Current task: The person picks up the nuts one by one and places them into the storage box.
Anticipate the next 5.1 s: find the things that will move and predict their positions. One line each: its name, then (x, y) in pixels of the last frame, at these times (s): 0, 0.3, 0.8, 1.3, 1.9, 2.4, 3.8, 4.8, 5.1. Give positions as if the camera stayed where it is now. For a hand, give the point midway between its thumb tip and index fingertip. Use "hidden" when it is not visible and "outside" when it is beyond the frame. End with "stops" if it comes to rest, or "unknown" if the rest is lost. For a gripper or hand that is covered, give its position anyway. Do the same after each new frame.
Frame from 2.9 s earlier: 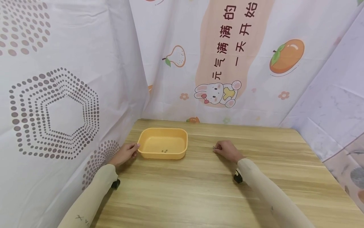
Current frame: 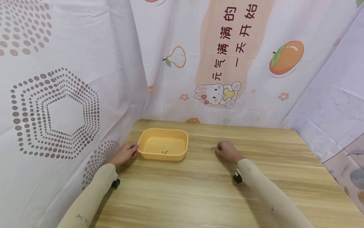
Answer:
small metal nut: (216, 149) (216, 149) (214, 149) (211, 147) (207, 147) (203, 146) (193, 145) (187, 145) (185, 145)
right hand: (216, 151) (215, 151) (213, 149) (211, 148) (206, 147) (202, 146) (192, 146) (185, 147) (184, 147)

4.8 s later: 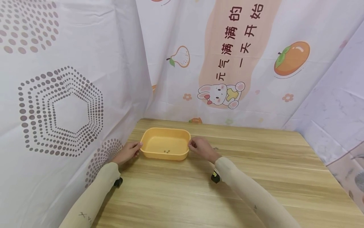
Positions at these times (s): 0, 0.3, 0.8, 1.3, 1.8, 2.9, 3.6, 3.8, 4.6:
right hand: (188, 147) (187, 147) (188, 147) (195, 148) (205, 148) (216, 149) stops

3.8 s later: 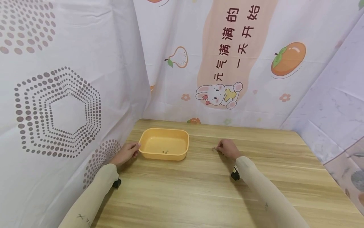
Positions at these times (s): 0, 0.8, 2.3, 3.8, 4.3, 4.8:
small metal nut: (216, 148) (217, 149) (214, 146) (202, 145) (198, 145) (195, 146)
right hand: (217, 150) (217, 150) (214, 147) (201, 147) (197, 147) (193, 148)

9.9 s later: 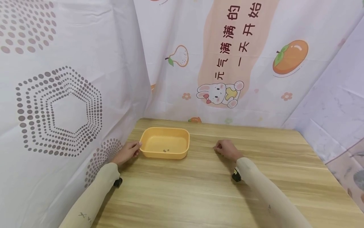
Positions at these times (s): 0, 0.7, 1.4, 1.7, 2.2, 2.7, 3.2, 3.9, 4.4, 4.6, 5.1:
small metal nut: (214, 148) (214, 148) (214, 148) (213, 148) (213, 148) (213, 148) (214, 149) (213, 148) (209, 147) (209, 146) (204, 146)
right hand: (214, 150) (213, 150) (213, 150) (213, 150) (215, 150) (218, 152) (214, 152) (213, 149) (209, 148) (207, 147) (203, 147)

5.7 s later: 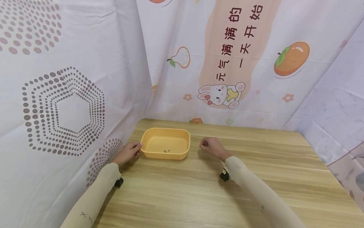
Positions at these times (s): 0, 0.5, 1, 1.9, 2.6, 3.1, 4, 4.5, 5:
small metal nut: (201, 146) (197, 145) (193, 145) (189, 145) (188, 145) hidden hidden hidden hidden
right hand: (200, 147) (196, 147) (193, 146) (187, 146) (186, 146) (188, 146) (203, 150) (208, 150) (213, 151)

